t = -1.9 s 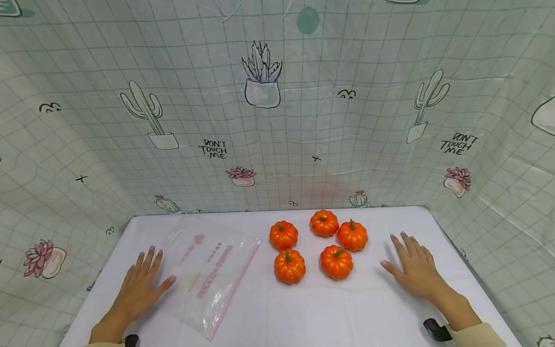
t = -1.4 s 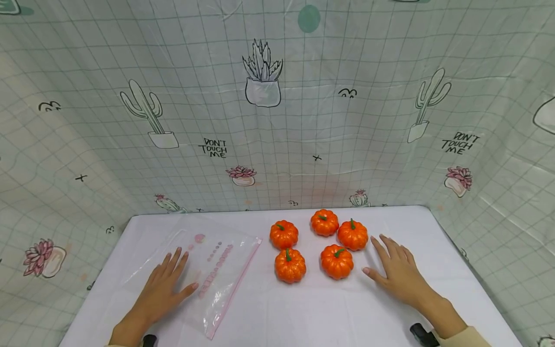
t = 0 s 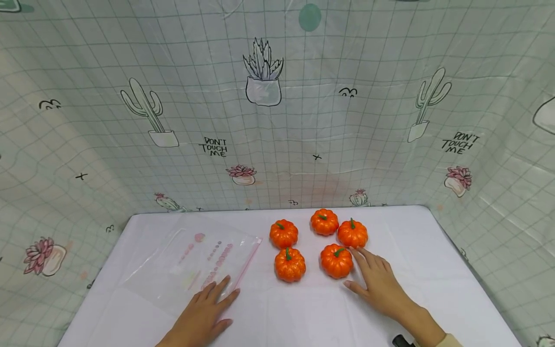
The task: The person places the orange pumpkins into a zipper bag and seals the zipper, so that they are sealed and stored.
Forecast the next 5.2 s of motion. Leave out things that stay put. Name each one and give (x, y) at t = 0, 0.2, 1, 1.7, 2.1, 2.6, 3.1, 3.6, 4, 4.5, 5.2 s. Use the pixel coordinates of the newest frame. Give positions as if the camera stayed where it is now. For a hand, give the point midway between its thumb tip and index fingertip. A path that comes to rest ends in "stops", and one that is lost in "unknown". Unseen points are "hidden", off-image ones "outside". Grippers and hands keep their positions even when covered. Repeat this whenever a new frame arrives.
small orange pumpkin: (336, 261) (336, 261) (336, 261) (334, 262) (335, 264) (334, 259) (289, 275) (247, 280) (239, 276) (231, 275) (226, 274)
left hand: (239, 305) (238, 303) (229, 293) (226, 290) (226, 283) (225, 277) (225, 275) (228, 273) stops
right hand: (349, 264) (347, 264) (343, 263) (339, 261) (340, 261) (339, 259) (296, 274) (256, 279) (243, 275) (234, 273) (235, 274)

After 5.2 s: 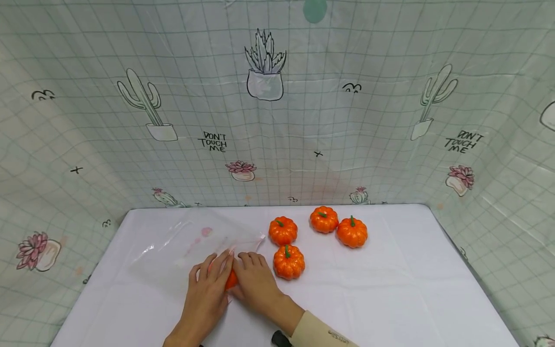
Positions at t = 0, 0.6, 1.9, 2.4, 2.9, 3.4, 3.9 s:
small orange pumpkin: (289, 262) (289, 262) (288, 263) (288, 262) (264, 273) (245, 275) (234, 277)
right hand: (234, 271) (261, 271) (289, 261) (288, 260) (266, 272) (246, 273) (238, 275)

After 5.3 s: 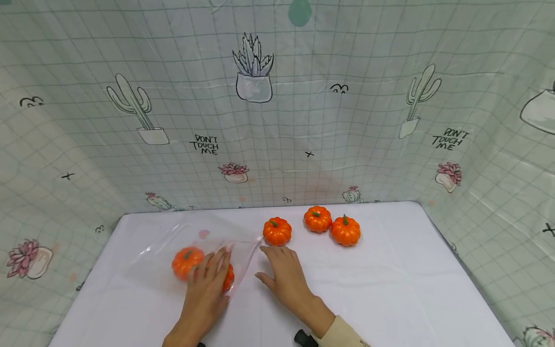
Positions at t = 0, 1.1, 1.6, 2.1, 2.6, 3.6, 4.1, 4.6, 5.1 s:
small orange pumpkin: (345, 231) (344, 231) (344, 231) (344, 236) (325, 247) (271, 273) (251, 279) (244, 278) (239, 277)
right hand: (261, 259) (347, 230) (348, 229) (347, 235) (327, 246) (274, 271) (254, 277) (248, 274) (244, 273)

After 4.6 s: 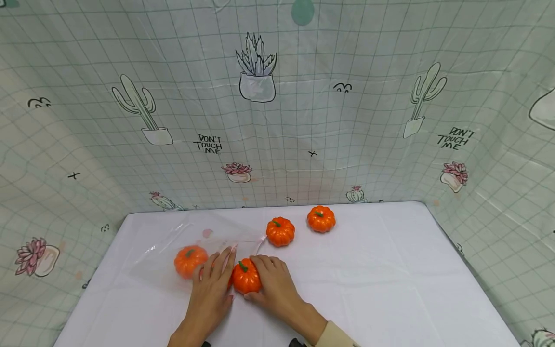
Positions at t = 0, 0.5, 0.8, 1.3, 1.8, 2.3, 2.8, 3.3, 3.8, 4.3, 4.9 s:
small orange pumpkin: (247, 278) (242, 276) (242, 280) (240, 277) (238, 275) (237, 274) (228, 273) stops
right hand: (251, 274) (247, 272) (246, 277) (243, 273) (244, 271) (247, 272) (238, 272) (243, 272) (271, 261) (290, 250) (288, 233)

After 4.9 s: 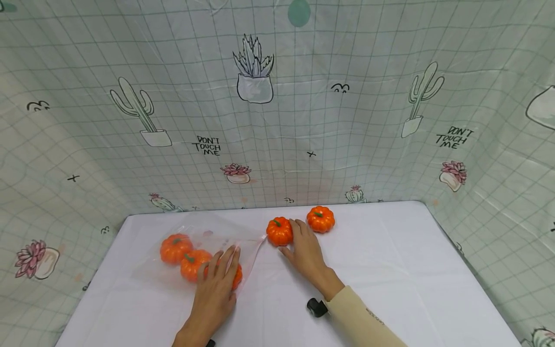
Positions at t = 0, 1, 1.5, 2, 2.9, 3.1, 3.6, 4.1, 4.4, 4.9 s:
small orange pumpkin: (280, 232) (282, 236) (262, 260) (254, 257) (251, 257) (251, 257) (253, 254) (252, 254) stops
right hand: (287, 233) (287, 237) (267, 258) (258, 257) (255, 255) (255, 256) (256, 252) stops

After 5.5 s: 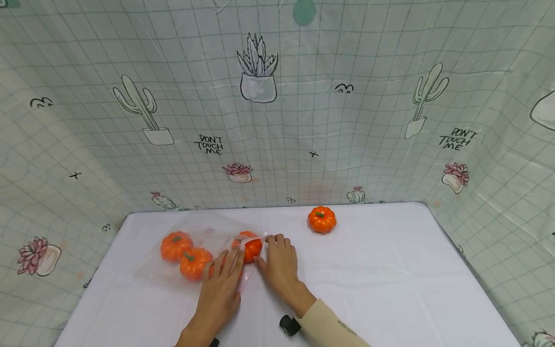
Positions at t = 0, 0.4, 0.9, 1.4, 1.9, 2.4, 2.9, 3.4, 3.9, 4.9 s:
small orange pumpkin: (322, 220) (322, 220) (322, 220) (322, 220) (322, 220) (322, 220) (320, 221) (315, 230) (291, 247) (261, 256)
right hand: (264, 248) (262, 248) (269, 248) (308, 234) (330, 224) (327, 222) (326, 222) (319, 230) (297, 248) (268, 256)

